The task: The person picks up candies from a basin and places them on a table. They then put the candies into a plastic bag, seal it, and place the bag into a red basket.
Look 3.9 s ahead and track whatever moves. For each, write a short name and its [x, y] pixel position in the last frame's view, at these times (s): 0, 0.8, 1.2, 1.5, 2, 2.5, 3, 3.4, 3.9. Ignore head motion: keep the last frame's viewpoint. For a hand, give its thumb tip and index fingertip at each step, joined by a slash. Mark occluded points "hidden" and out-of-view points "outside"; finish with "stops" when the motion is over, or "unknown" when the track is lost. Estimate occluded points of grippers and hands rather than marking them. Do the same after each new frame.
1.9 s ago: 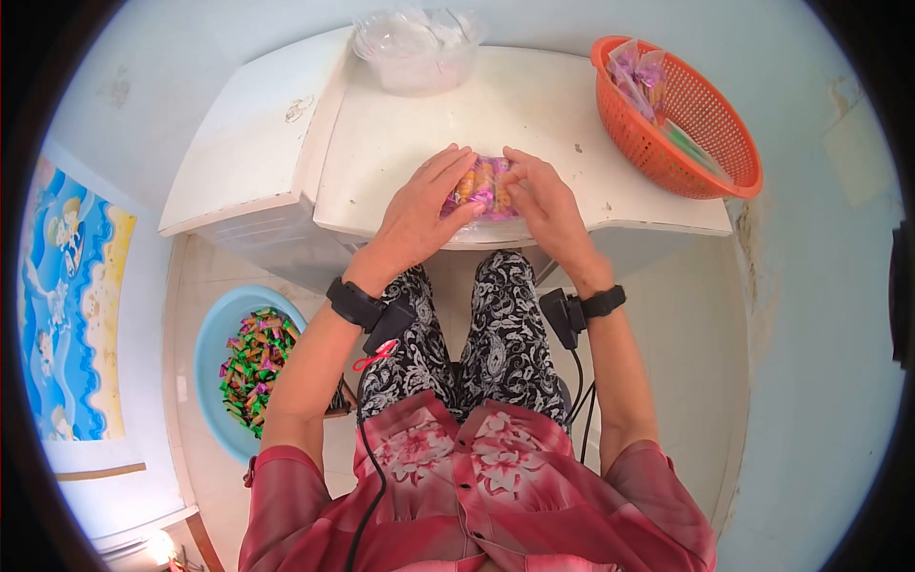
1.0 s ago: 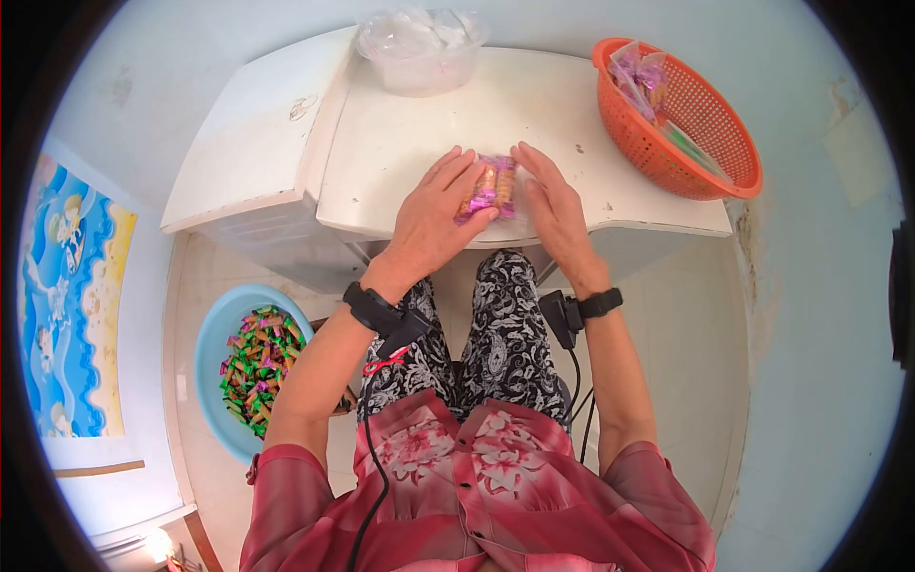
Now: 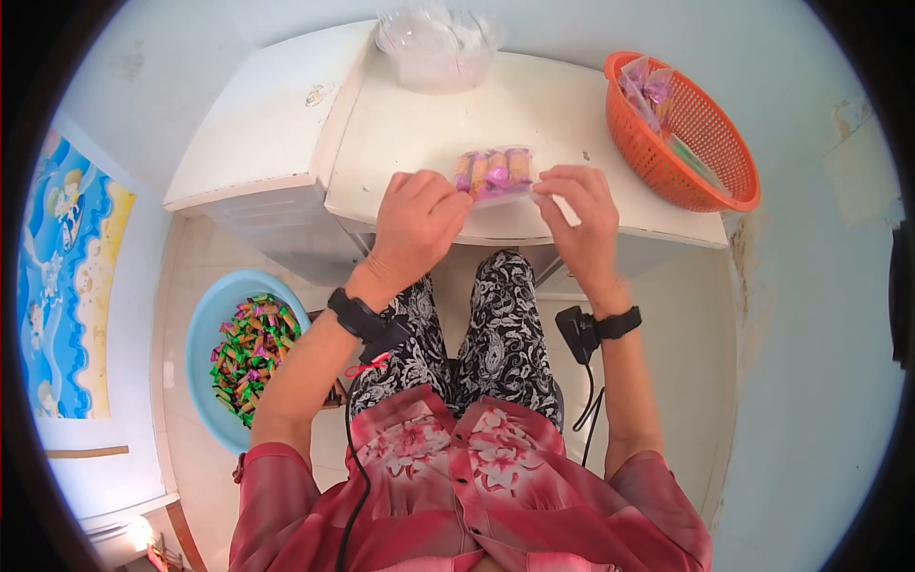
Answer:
zip bag of purple candies: [495, 174] [487, 163] [488, 166] [488, 166] [496, 144] [494, 181] stops
left hand: [461, 213]/[463, 202] [461, 138]/[457, 133] [467, 136]/[463, 123] [477, 146]/[473, 139] [463, 111]/[461, 104] [441, 218]/[454, 206] [453, 226]/[465, 215] [463, 233]/[474, 217] [480, 234]/[490, 223]
right hand: [541, 195]/[542, 185] [554, 146]/[554, 142] [548, 147]/[546, 141] [540, 145]/[540, 140] [550, 122]/[552, 114] [542, 236]/[536, 221] [531, 232]/[529, 222] stops

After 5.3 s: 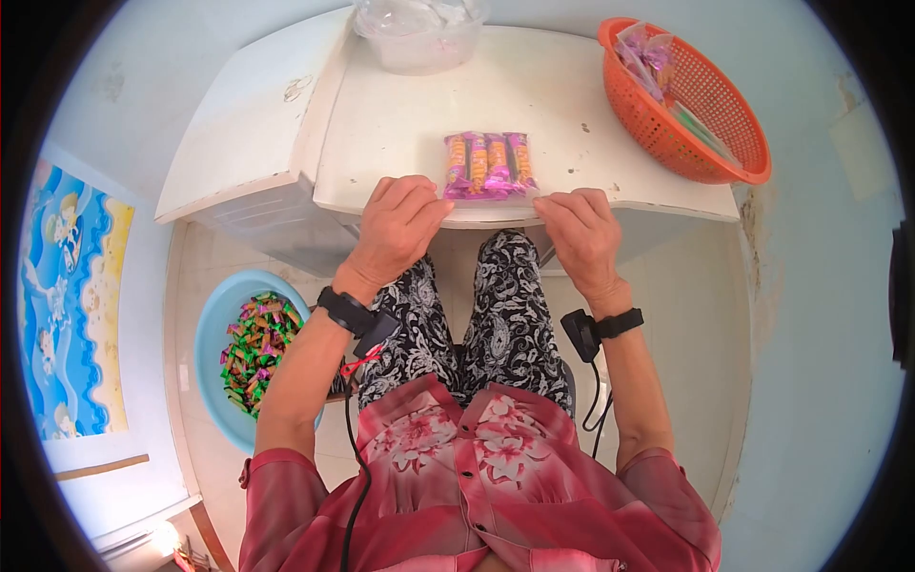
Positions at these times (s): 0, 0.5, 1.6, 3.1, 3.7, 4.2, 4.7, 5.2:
zip bag of purple candies: [488, 167] [489, 162] [481, 151] [470, 151] [471, 154] [463, 155] [476, 132] [718, 49]
left hand: [441, 214]/[446, 205] [439, 197]/[436, 190] [434, 119]/[427, 92] [444, 122]/[433, 122] [424, 121]/[414, 121] [417, 129]/[409, 125] [407, 124]/[403, 97] [420, 141]/[419, 126]
right hand: [548, 217]/[542, 203] [549, 195]/[551, 186] [546, 121]/[545, 119] [472, 119]/[476, 104] [530, 121]/[536, 120] [497, 115]/[500, 92] [500, 91]/[506, 89] [749, 15]/[746, 19]

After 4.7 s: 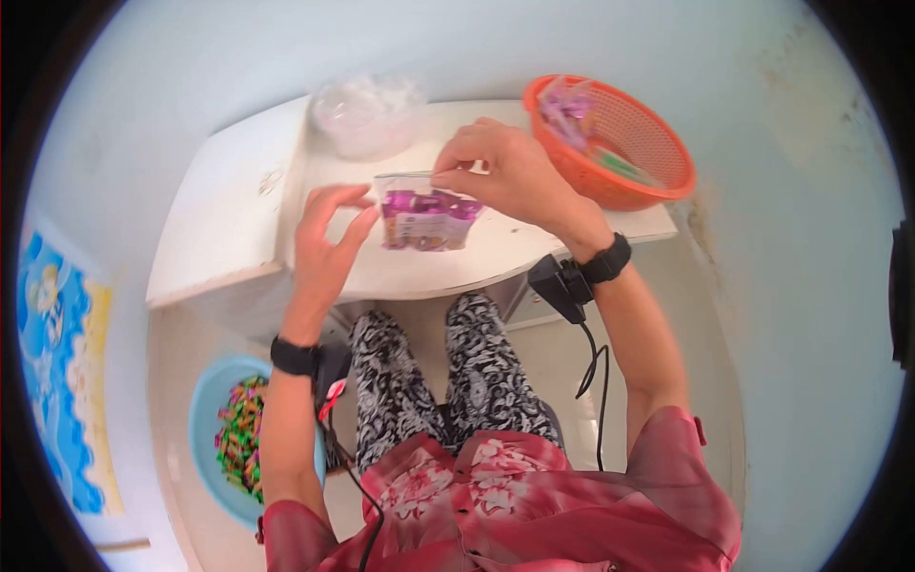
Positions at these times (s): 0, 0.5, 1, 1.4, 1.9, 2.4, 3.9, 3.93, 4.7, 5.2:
zip bag of purple candies: [427, 216] [612, 97] [652, 123] [632, 154] stops
empty clear zip bag: hidden hidden hidden hidden hidden [377, 98] [416, 239] [415, 238] [423, 235] [421, 251]
left hand: [371, 214]/[364, 191] [381, 225]/[378, 211] [378, 230]/[377, 216] [381, 231]/[380, 215] [389, 232]/[388, 221] [395, 235]/[393, 224] [396, 235]/[388, 213] [395, 236]/[386, 213] [377, 252]/[373, 223] [361, 257]/[361, 239]
right hand: [442, 179]/[446, 175] [641, 52]/[639, 56] [665, 107]/[666, 107] [644, 158]/[645, 158] [629, 118]/[626, 114] [417, 97]/[421, 97] [463, 281]/[449, 273] [465, 279]/[452, 271] [458, 250]/[462, 232] [485, 252]/[469, 255]

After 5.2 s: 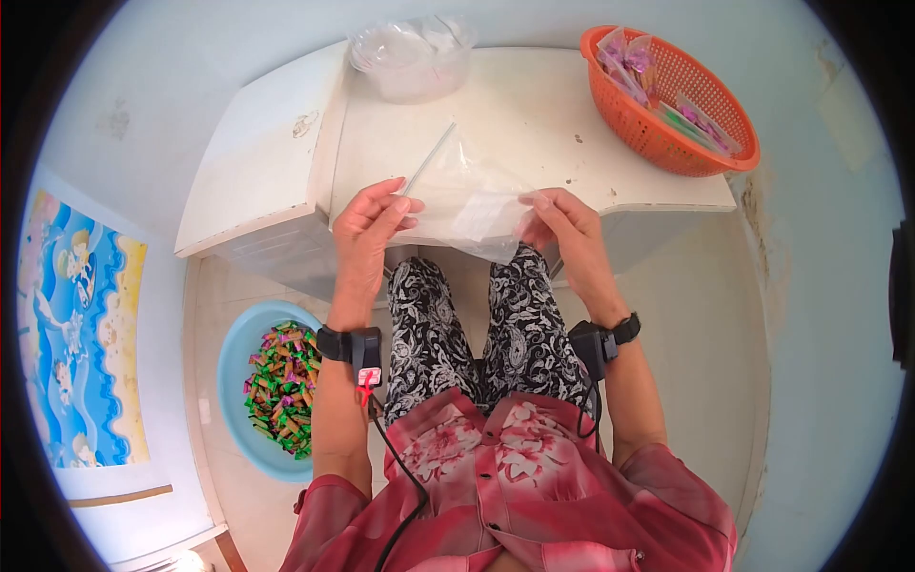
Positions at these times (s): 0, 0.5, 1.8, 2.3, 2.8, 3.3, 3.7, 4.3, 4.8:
empty clear zip bag: [469, 197] [503, 179] [459, 202] [465, 201] [476, 177] [453, 178] [469, 181] [495, 162] [486, 173]
left hand: [402, 201]/[403, 182] [470, 222]/[466, 206] [450, 226]/[452, 225] [450, 224]/[456, 222] [458, 240]/[458, 225] [467, 228]/[476, 191] [455, 237]/[443, 221] [453, 198]/[467, 187] [467, 216]/[482, 204]
right hand: [538, 202]/[520, 205] [477, 200]/[484, 194] [497, 208]/[495, 202] [492, 212]/[493, 210] [502, 204]/[499, 196] [501, 217]/[488, 200] [486, 254]/[472, 233] [491, 221]/[492, 214] [535, 235]/[539, 226]

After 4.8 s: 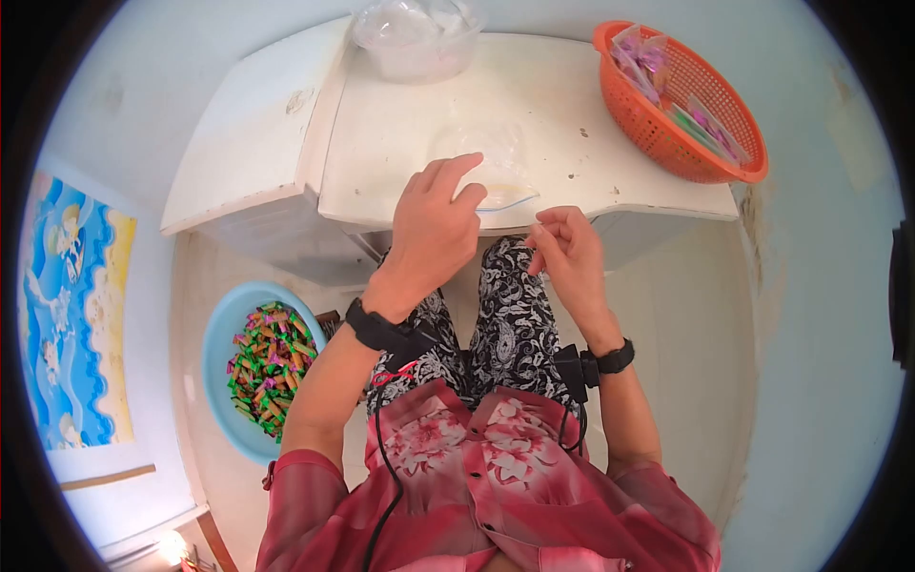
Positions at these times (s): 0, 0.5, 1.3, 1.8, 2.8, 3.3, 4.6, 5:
handful of green-wrapped candies: hidden hidden hidden [306, 361] [287, 294] [393, 113] [448, 112] [437, 118]
purple-wrapped candy: hidden hidden hidden hidden [321, 322] [382, 166] [356, 122] [360, 119]
left hand: [464, 204]/[480, 193] [314, 306]/[316, 297] [330, 385]/[290, 349] [328, 375]/[309, 353] [276, 334]/[281, 291] [395, 137]/[387, 108] [440, 126]/[444, 70] [339, 246]/[342, 227]
right hand: [533, 229]/[538, 220] [493, 306]/[481, 292] [418, 317]/[402, 304] [416, 313]/[401, 308] [459, 337]/[449, 329] [500, 334]/[491, 325] [509, 328]/[501, 320] [503, 329]/[492, 321]

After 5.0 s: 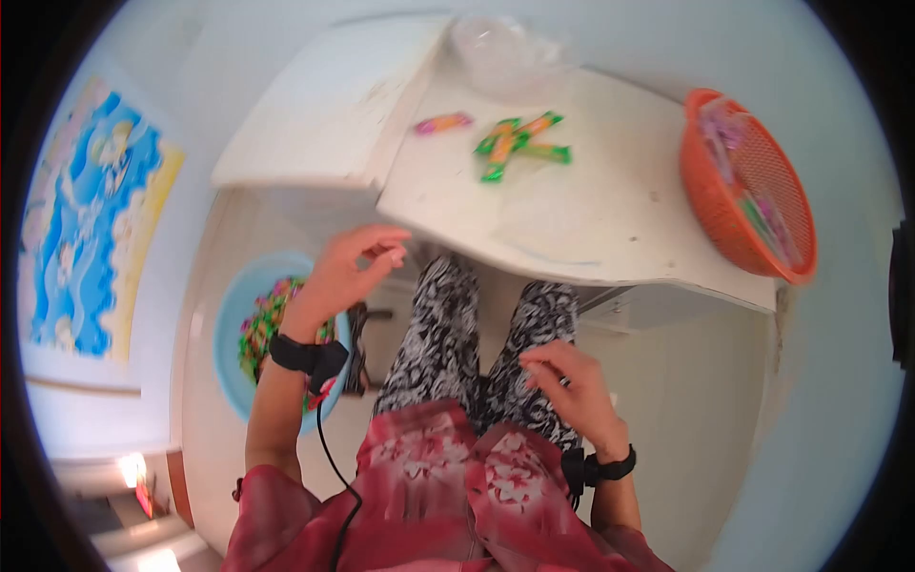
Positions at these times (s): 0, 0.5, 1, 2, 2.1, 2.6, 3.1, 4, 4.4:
handful of green-wrapped candies: hidden hidden hidden hidden hidden hidden [329, 329] [284, 274] [356, 276]
left hand: [394, 249]/[401, 229] [294, 340]/[288, 326] [343, 329]/[305, 300] [334, 318]/[332, 320] [319, 320]/[318, 320] [325, 340]/[322, 338] [346, 338]/[340, 344] [289, 285]/[294, 275] [355, 299]/[369, 271]
right hand: [533, 370]/[525, 360] [478, 356]/[465, 348] [454, 358]/[440, 352] [466, 357]/[455, 350] [469, 357]/[459, 349] [471, 357]/[459, 348] [482, 358]/[473, 351] [538, 472]/[533, 463] [506, 395]/[500, 385]

